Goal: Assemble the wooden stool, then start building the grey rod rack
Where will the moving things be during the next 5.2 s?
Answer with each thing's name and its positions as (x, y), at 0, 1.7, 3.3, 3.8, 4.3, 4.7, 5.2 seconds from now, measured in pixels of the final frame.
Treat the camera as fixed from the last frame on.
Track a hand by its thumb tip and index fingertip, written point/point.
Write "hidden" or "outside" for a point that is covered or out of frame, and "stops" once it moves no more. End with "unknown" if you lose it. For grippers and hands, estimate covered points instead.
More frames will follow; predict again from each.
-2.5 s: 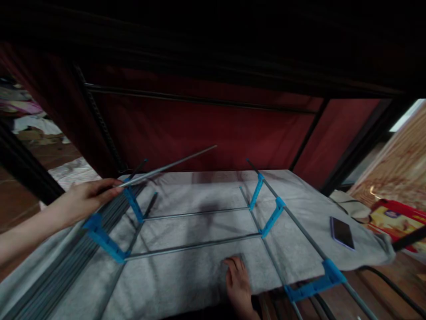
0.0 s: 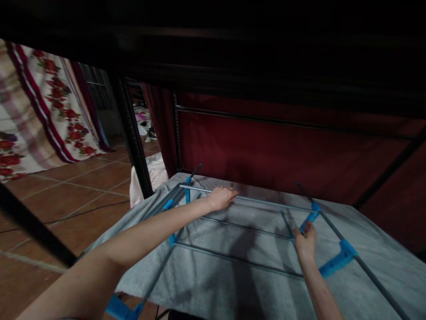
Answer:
grey metal rod: (236, 197) (243, 199) (246, 199) (245, 196) stops
grey rod rack frame with blue connectors: (236, 249) (231, 241) (234, 245) stops
left hand: (236, 200)/(239, 196) (197, 179)/(194, 184) (197, 177)/(194, 182) unknown
right hand: (294, 228)/(302, 220) (219, 195)/(211, 190) (214, 194)/(209, 192) (247, 239)/(240, 224) (305, 319)/(301, 294) (293, 280)/(296, 261) (305, 231)/(321, 223)

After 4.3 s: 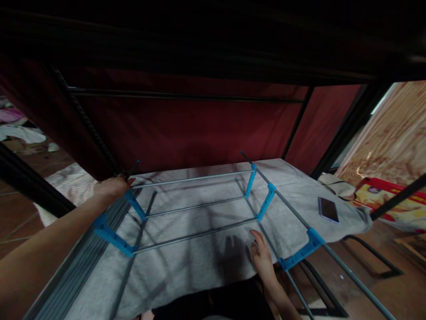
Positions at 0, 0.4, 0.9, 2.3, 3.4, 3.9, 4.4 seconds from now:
left hand: (137, 179)/(125, 181) (147, 183)/(139, 176) (135, 212)/(115, 213) (127, 186)/(128, 185) (124, 192)/(120, 188) (159, 249)/(160, 241) (138, 251)/(132, 252)
right hand: (255, 247)/(251, 232) (245, 227)/(245, 213) (248, 189)/(258, 179) (252, 172)/(252, 171) unknown

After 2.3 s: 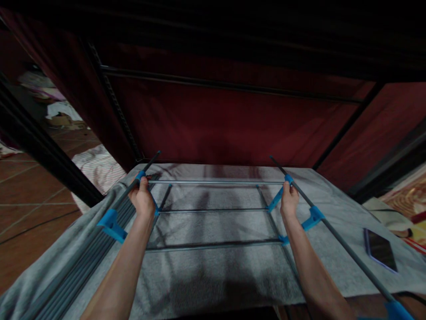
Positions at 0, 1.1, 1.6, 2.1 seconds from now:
left hand: (144, 178)/(146, 177) (141, 184)/(138, 178) (169, 254)/(171, 245) (147, 251)/(142, 249)

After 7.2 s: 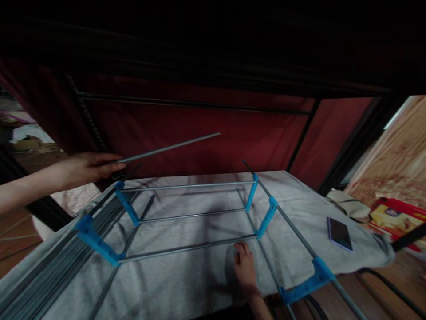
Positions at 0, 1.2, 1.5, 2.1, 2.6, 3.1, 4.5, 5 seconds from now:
grey metal rod: hidden (182, 230) (180, 250) (179, 259) (184, 255) (187, 237) (183, 221) (186, 216)
right hand: (240, 257)/(233, 247) (240, 257)/(233, 247) (240, 252)/(236, 247) (247, 243)/(246, 240) (243, 234)/(244, 233) (237, 213)/(237, 213) (236, 205)/(237, 205) (248, 208)/(252, 203)

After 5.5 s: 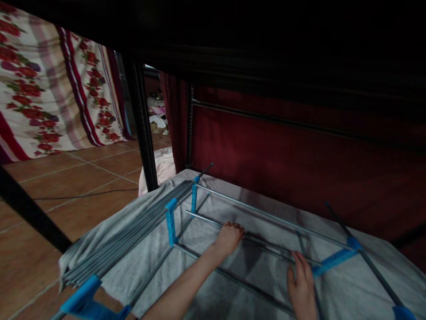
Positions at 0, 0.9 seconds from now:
right hand: (292, 270)/(294, 254) (275, 252)/(269, 243)

